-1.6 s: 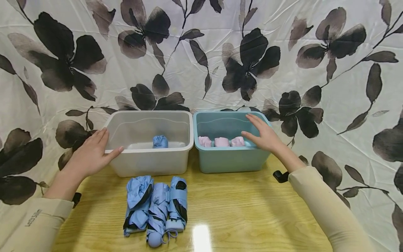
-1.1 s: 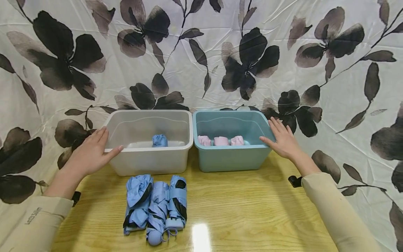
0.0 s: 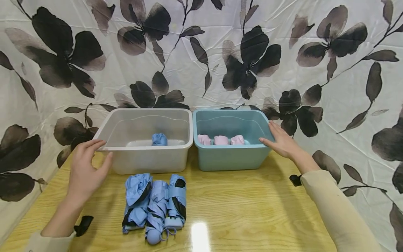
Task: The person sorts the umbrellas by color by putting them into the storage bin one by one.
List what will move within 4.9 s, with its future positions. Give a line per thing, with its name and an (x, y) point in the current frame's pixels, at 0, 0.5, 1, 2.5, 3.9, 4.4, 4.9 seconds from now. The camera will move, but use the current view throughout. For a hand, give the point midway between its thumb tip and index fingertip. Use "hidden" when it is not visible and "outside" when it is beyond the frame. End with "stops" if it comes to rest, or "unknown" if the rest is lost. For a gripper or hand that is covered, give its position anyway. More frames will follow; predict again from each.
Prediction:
loosely folded blue umbrella: (137, 202) (137, 202) (137, 201) (131, 193) (131, 113) (142, 119) (146, 128)
left hand: (106, 148) (130, 177) (137, 185) (129, 178) (120, 101) (133, 108) (140, 119)

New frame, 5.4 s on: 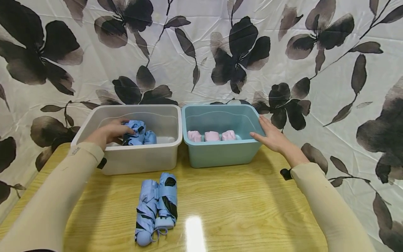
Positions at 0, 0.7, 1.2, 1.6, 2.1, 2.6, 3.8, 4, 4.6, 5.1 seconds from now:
left hand: (127, 127) (128, 134) (131, 134) (132, 132) (134, 119) (130, 133) (149, 191) (150, 191) (148, 193) (143, 189)

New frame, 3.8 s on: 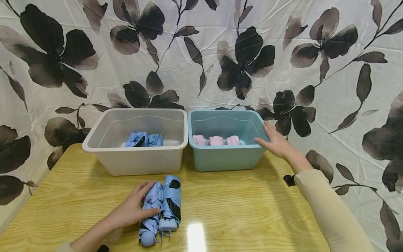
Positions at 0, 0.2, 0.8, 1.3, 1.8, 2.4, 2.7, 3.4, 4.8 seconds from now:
folded blue umbrella with round handle: (152, 212) (152, 212) (150, 213) (147, 210) (143, 195) (138, 145) (148, 125) (165, 124) (174, 137)
left hand: (154, 192) (156, 193) (154, 194) (148, 190) (140, 174) (129, 130) (139, 110) (157, 111) (170, 133)

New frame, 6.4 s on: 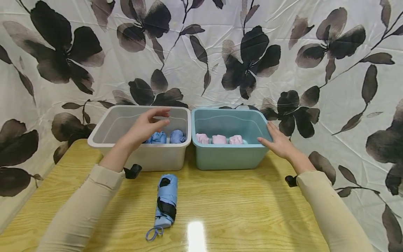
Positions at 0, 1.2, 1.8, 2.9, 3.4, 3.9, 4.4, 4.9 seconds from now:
compact blue and black umbrella: (167, 201) (167, 201) (167, 200) (170, 193) (169, 178) (153, 150) (133, 120) (127, 116)
left hand: (165, 116) (162, 180) (169, 183) (172, 175) (168, 159) (148, 134) (129, 105) (128, 102)

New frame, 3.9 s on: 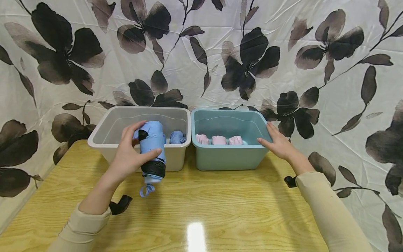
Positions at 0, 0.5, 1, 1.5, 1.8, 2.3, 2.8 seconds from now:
compact blue and black umbrella: (152, 150) (133, 120) (127, 117) (126, 128) (129, 131) (130, 135) (129, 136)
left hand: (148, 134) (129, 106) (128, 103) (128, 120) (129, 126) (127, 133) (130, 134)

